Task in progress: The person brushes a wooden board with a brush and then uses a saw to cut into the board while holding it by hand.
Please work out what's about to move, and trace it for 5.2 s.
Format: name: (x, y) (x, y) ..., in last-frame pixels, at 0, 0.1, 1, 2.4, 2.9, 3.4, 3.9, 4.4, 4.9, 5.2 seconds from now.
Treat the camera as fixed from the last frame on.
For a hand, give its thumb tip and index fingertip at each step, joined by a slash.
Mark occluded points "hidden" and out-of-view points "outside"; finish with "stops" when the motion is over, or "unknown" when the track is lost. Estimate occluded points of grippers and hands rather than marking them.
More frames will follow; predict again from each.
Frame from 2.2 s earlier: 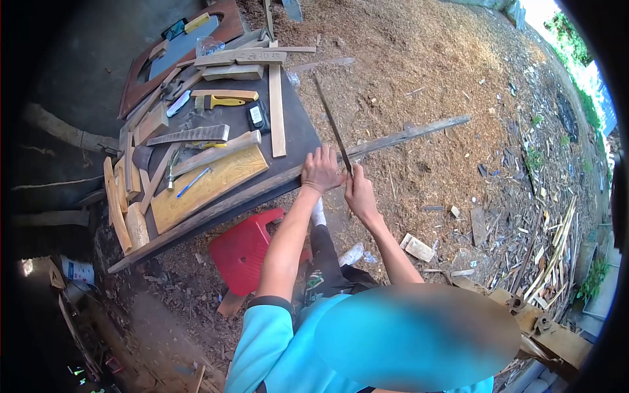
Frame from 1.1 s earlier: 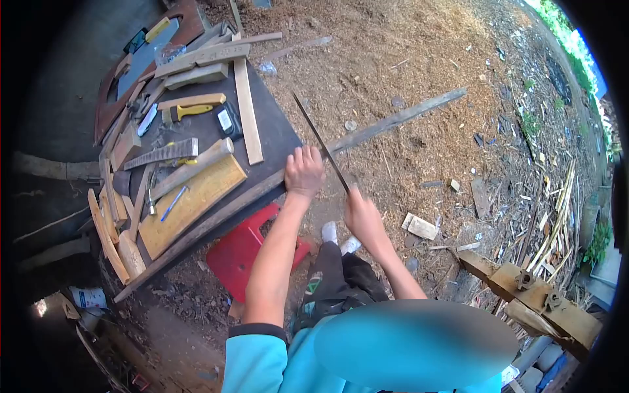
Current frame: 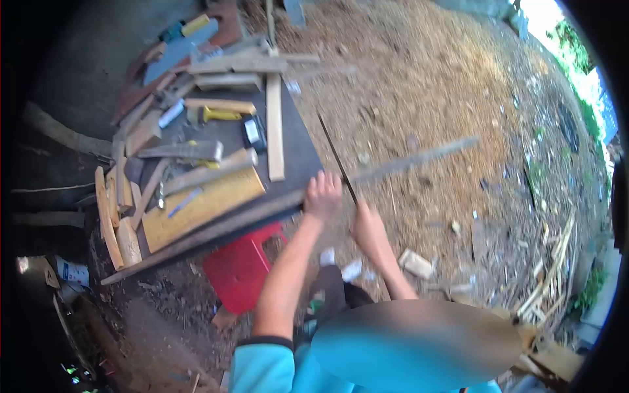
hand saw: (339, 163) (341, 162) (354, 196) (337, 155) (349, 184) (350, 190) (332, 151) (360, 212) (383, 201) (369, 196)
long weathered wooden strip: (295, 197) (296, 198) (295, 199) (297, 198) (297, 197) (296, 199) (294, 200) (296, 197) (294, 206) (292, 215)
left hand: (331, 184)/(329, 179) (333, 190)/(332, 185) (333, 186)/(332, 185) (333, 191)/(333, 186) (333, 189)/(331, 182) (333, 177)/(330, 174) (337, 189)/(336, 186) (336, 187)/(333, 182) (344, 197)/(336, 183) (348, 207)/(344, 189)
right hand: (361, 234)/(364, 221) (356, 219)/(359, 200) (377, 250)/(381, 241) (358, 234)/(363, 207) (369, 246)/(372, 222) (364, 238)/(366, 214) (354, 211)/(354, 193) (377, 269)/(380, 252) (395, 266)/(401, 250) (386, 253)/(391, 235)

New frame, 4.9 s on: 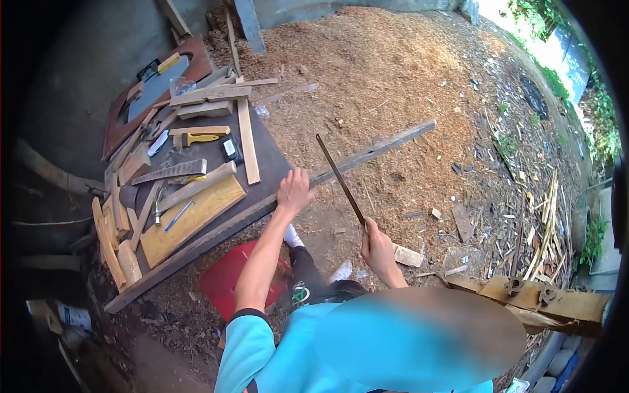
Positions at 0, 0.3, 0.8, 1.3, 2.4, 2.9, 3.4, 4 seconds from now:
hand saw: (342, 182) (330, 180) (302, 164) (286, 150) (345, 188) (312, 169) (298, 165) (299, 165)
long weathered wooden strip: (271, 202) (270, 210) (259, 209) (257, 211) (257, 211) (255, 205) stops
right hand: (365, 236)/(367, 220) (355, 226)/(355, 209) (326, 207)/(321, 183) (318, 190)/(309, 165) (379, 250)/(378, 225) (344, 214)/(338, 190) (327, 197)/(318, 177) (325, 198)/(315, 173)

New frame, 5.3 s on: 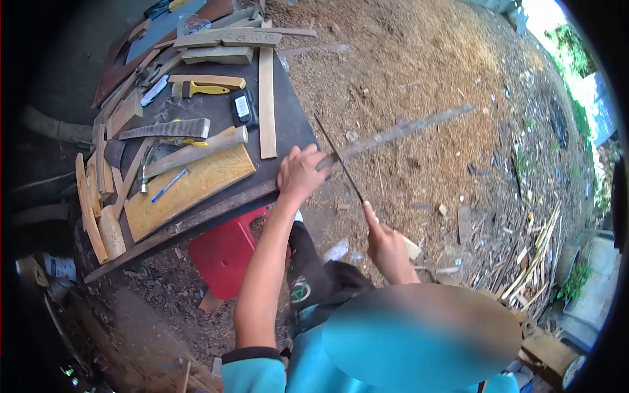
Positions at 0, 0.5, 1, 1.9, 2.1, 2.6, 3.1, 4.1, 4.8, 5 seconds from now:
hand saw: (343, 165) (337, 154) (370, 214) (338, 134) (322, 129) (336, 159) (333, 148) (324, 132) (343, 170) (325, 130)
right hand: (375, 234)/(369, 202) (367, 224)/(364, 195) (399, 280)/(401, 260) (355, 194)/(359, 172) (346, 186)/(349, 166) (355, 218)/(357, 210) (354, 208)/(356, 200) (347, 192)/(349, 182) (355, 213)/(359, 203) (346, 187)/(347, 178)

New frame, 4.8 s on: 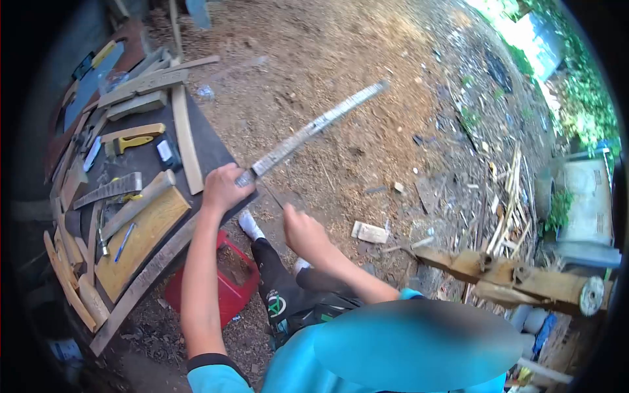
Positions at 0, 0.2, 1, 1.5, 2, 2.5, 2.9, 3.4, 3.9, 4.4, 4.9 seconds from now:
hand saw: (264, 185) (239, 151) (228, 149) (246, 163) (254, 169) (260, 176) (223, 133) (245, 160) (260, 174) (261, 174) (242, 150)
right hand: (288, 221)/(289, 210) (273, 199)/(272, 190) (276, 200)/(259, 169) (270, 200)/(259, 171) (298, 224)/(282, 192) (289, 219)/(279, 189) (287, 210)/(269, 177) (294, 220)/(279, 188) (304, 234)/(294, 206) (289, 219)/(276, 188) (284, 207)/(269, 178)

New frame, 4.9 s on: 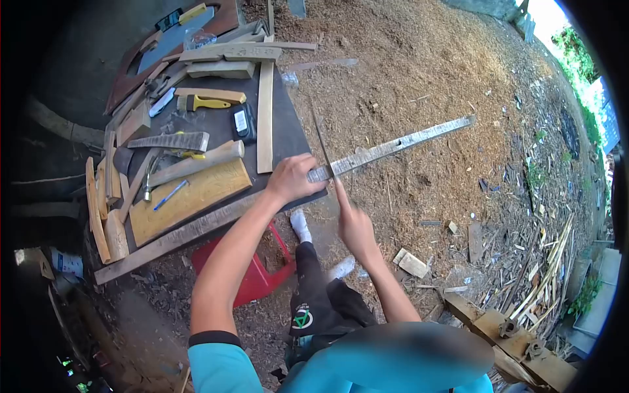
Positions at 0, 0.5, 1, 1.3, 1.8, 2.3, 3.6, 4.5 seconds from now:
hand saw: (323, 145) (327, 155) (343, 198) (323, 154) (334, 189) (335, 194) (378, 226) (316, 131)
right hand: (348, 215)/(343, 181) (343, 224)/(342, 198) (360, 246)/(362, 237) (337, 206)/(338, 211) (340, 231)/(340, 229) (344, 241)/(344, 244) (371, 263)/(373, 269) (351, 245)/(353, 233)

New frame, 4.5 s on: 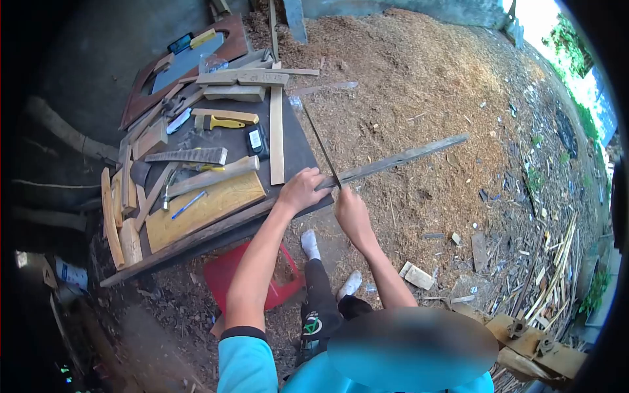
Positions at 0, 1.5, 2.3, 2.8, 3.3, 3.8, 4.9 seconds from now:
hand saw: (322, 146) (337, 182) (343, 199) (318, 147) (339, 187) (366, 231) (342, 192)
right hand: (356, 247)/(357, 236) (356, 233)/(356, 224) (355, 241)/(357, 235) (341, 192)/(342, 188) (356, 238)/(357, 230) (394, 283)/(397, 278) (365, 249)/(365, 220)

